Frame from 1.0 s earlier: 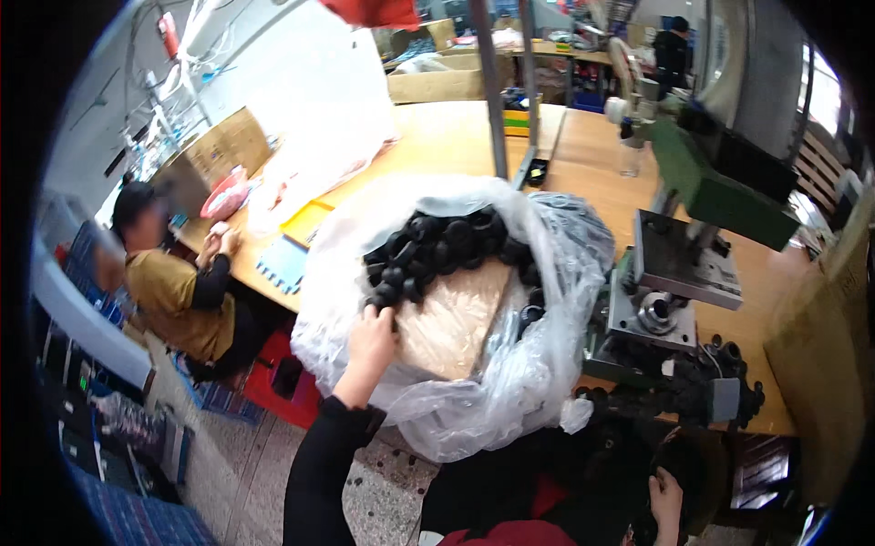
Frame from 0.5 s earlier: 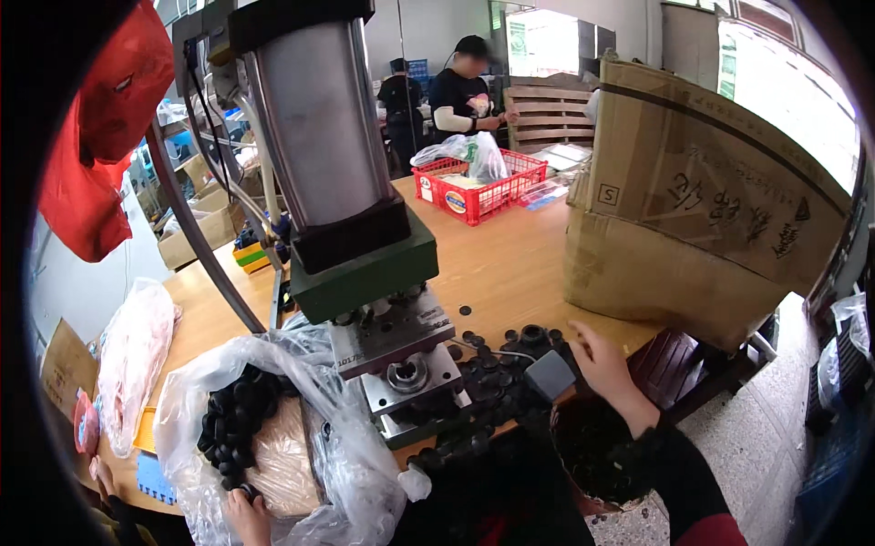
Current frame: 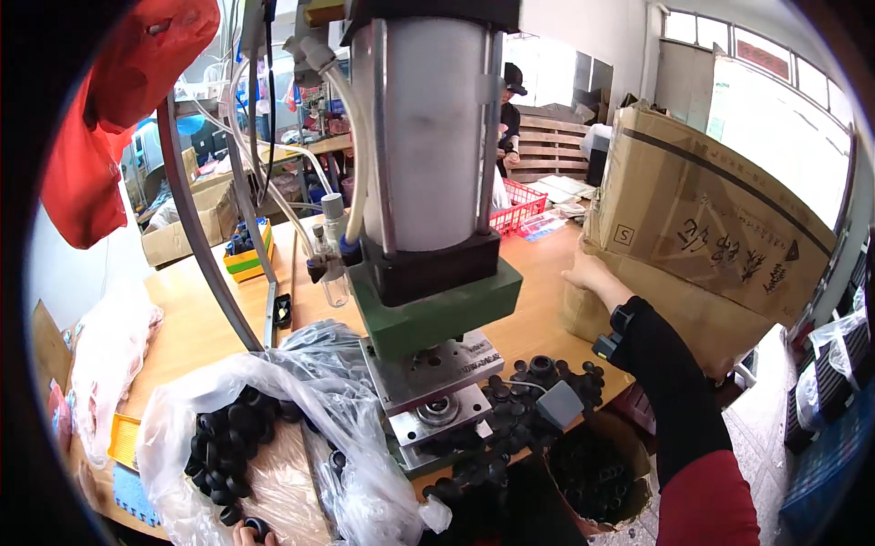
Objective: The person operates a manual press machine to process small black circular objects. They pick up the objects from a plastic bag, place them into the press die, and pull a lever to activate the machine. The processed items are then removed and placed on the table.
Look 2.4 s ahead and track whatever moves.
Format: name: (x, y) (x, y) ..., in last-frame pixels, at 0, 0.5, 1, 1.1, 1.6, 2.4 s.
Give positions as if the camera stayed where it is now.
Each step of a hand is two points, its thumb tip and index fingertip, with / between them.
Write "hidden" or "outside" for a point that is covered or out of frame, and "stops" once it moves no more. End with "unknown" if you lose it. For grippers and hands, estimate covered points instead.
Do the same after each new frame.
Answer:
right hand: (562, 274)/(579, 241) (566, 264)/(577, 243) (547, 292)/(568, 259) (543, 309)/(564, 273) (543, 354)/(557, 335) (548, 268)/(573, 246)

